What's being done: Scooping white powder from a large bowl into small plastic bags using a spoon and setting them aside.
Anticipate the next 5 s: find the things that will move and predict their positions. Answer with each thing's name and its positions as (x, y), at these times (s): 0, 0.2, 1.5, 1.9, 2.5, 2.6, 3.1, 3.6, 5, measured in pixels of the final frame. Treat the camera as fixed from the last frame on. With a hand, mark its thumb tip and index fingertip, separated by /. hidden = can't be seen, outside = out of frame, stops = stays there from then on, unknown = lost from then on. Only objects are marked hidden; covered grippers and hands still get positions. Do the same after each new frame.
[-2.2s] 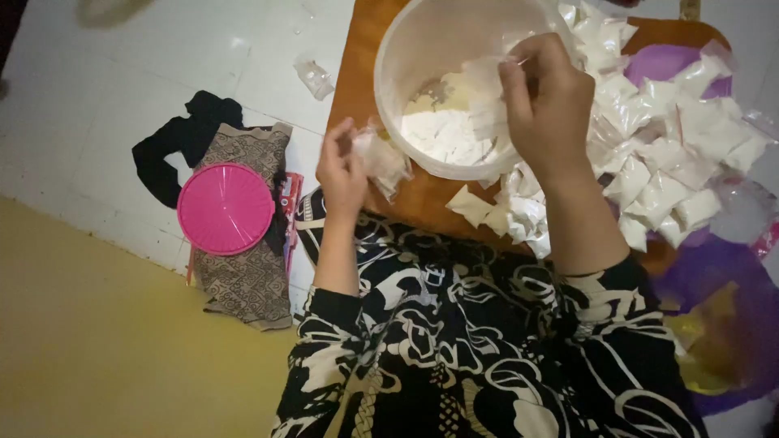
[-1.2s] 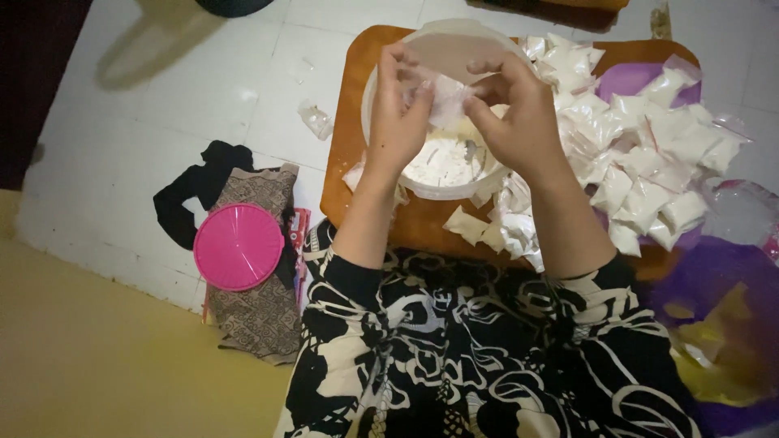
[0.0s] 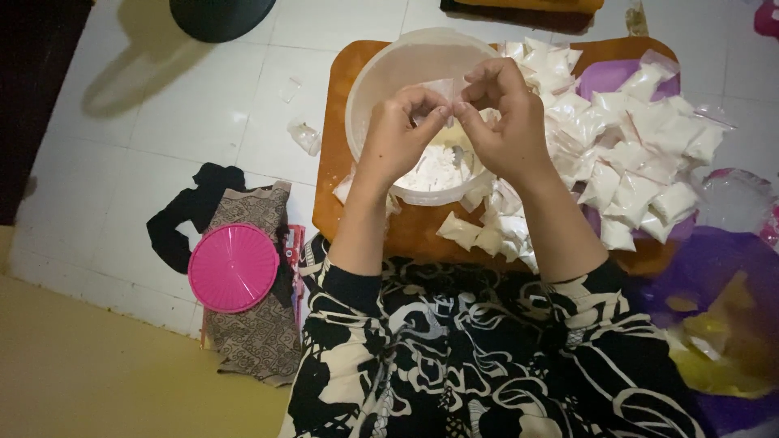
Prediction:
small clear plastic bag: (443, 97) (442, 98) (443, 98) (444, 99) (444, 97) (444, 97) (435, 91) (464, 95) (454, 95)
left hand: (447, 113)/(449, 115) (447, 114)/(447, 116) (444, 112)/(445, 118) (445, 115)/(446, 117) (437, 112)/(439, 114) (437, 112)/(439, 114) (410, 88)/(404, 57) (455, 138)/(464, 63) (462, 124)/(466, 44)
right hand: (463, 107)/(473, 80) (463, 111)/(472, 80) (466, 110)/(482, 79) (468, 109)/(484, 79) (477, 111)/(459, 104) (472, 111)/(454, 103) (483, 116)/(461, 106) (472, 126)/(461, 109) (479, 127)/(453, 103)

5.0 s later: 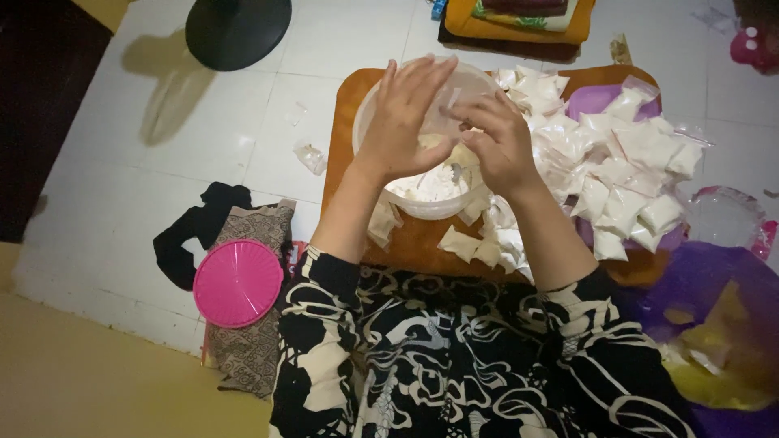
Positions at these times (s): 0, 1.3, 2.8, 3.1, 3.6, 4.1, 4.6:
small clear plastic bag: (446, 109) (440, 117) (415, 154) (443, 182) (434, 170) (434, 162) (434, 160)
large translucent bowl of white powder: (432, 137) (432, 137) (459, 153) (470, 166) (469, 159) stops
left hand: (454, 137)/(455, 64) (450, 141)/(438, 102) (442, 160)/(424, 146) (469, 187)/(451, 171) (462, 179)/(442, 165) (459, 170)/(444, 150) (458, 167)/(440, 148)
right hand: (468, 139)/(445, 117) (457, 143)/(444, 126) (464, 196)/(473, 181) (481, 188)/(487, 189) (473, 173)/(462, 161) (446, 180)/(438, 168) (483, 175)/(478, 164)

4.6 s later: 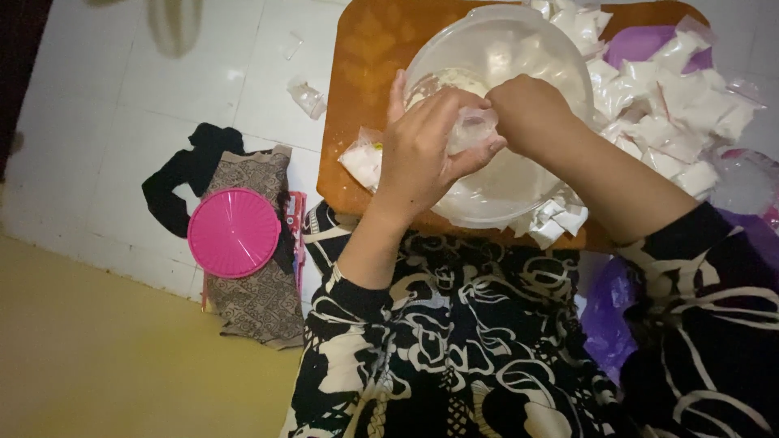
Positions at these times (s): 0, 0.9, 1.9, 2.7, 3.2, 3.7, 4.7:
small clear plastic bag: (472, 129) (433, 88) (445, 86) (440, 79) (439, 79) (438, 86) (421, 77)
metal spoon: hidden (519, 91) (539, 73) (482, 101) (481, 110) (469, 106) hidden
large translucent bowl of white powder: (497, 117) (466, 101) stops
left hand: (504, 140)/(481, 114) (461, 100)/(431, 75) (469, 119)/(450, 70) (472, 111)/(449, 79) (466, 104)/(444, 83) (463, 106)/(449, 83) (455, 87)/(437, 64)
right hand: (510, 134)/(505, 121) (571, 91)/(563, 75) (603, 66)/(635, 26) (512, 93)/(522, 105) (500, 102)/(516, 121) (495, 114)/(499, 113) (500, 96)/(499, 94)

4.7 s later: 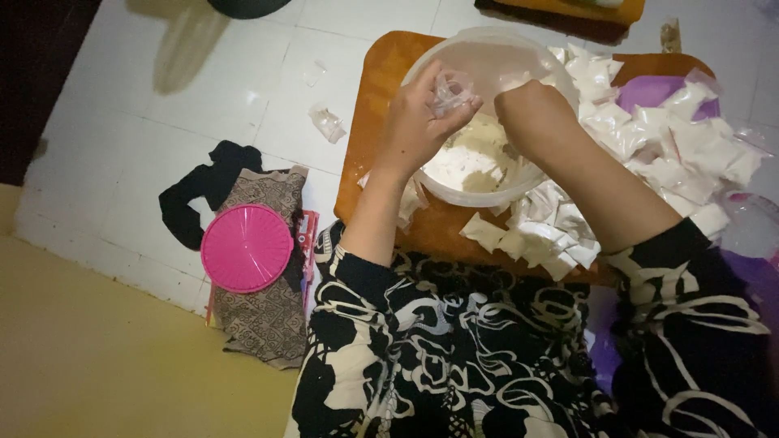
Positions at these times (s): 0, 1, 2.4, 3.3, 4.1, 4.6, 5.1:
small clear plastic bag: (449, 92) (456, 92) (453, 91) (455, 89) (458, 91) (467, 100) (468, 103)
metal spoon: hidden (553, 67) (548, 65) hidden (510, 113) (575, 63) (546, 88)
left hand: (479, 102)/(463, 83) (482, 106)/(462, 79) (484, 105)/(459, 72) (480, 101)/(459, 80) (481, 107)/(453, 65) (482, 120)/(461, 85) (483, 125)/(467, 90)
right hand: (515, 121)/(515, 119) (626, 43)/(622, 32) (604, 79)/(610, 84) (509, 121)/(516, 130) (550, 84)/(541, 74) (673, 47)/(657, 39) (604, 64)/(596, 62)

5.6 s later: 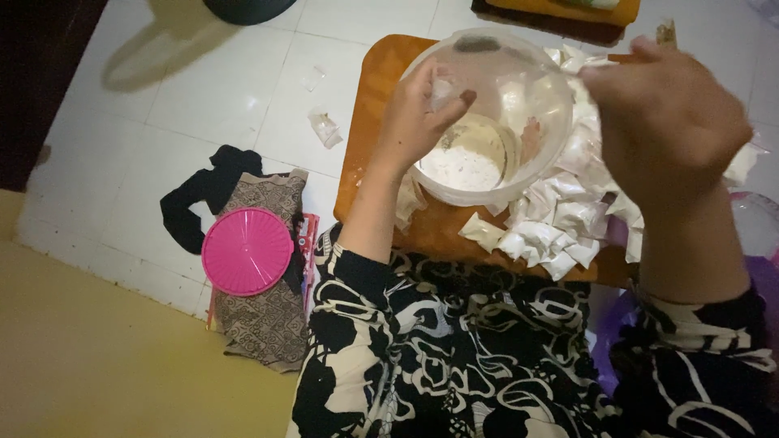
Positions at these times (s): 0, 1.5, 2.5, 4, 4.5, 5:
small clear plastic bag: (444, 89) (447, 84) (463, 94) (444, 75) (451, 86) (453, 88)
metal spoon: (529, 56) (463, 130) (563, 54) (489, 118) (491, 165) (473, 119)
left hand: (475, 91)/(458, 84) (469, 93)/(457, 74) (477, 113)/(453, 80) (459, 93)/(450, 62) (479, 95)/(462, 83) (481, 98)/(466, 80)
right hand: (583, 63)/(592, 78) (477, 105)/(480, 106) (653, 25)/(647, 12) (503, 106)/(491, 103) (500, 139)/(492, 144) (504, 100)/(494, 93)

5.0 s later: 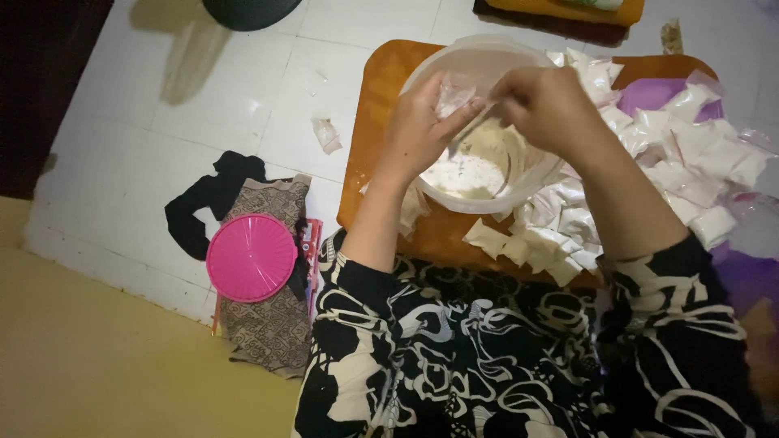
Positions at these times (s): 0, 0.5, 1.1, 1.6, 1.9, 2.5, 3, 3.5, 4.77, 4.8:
metal spoon: (475, 124) (559, 62) (503, 107) (543, 58) (483, 113) (469, 145) (457, 172) (518, 78) (565, 58) (565, 59)
left hand: (482, 104)/(467, 86) (483, 113)/(457, 95) (481, 120)/(457, 99) (468, 99)/(458, 86) (471, 95)/(457, 91) (478, 99)/(463, 85) (476, 99)/(460, 86) (478, 101)/(462, 88) (483, 118)/(453, 93) (483, 118)/(453, 92)
right hand: (505, 106)/(495, 98) (635, 43)/(624, 28) (547, 108)/(541, 106) (606, 42)/(577, 47) (513, 109)/(501, 104) (509, 138)/(511, 143) (475, 144)/(468, 154) (566, 60)/(559, 45) (647, 41)/(646, 31) (646, 42)/(644, 31)

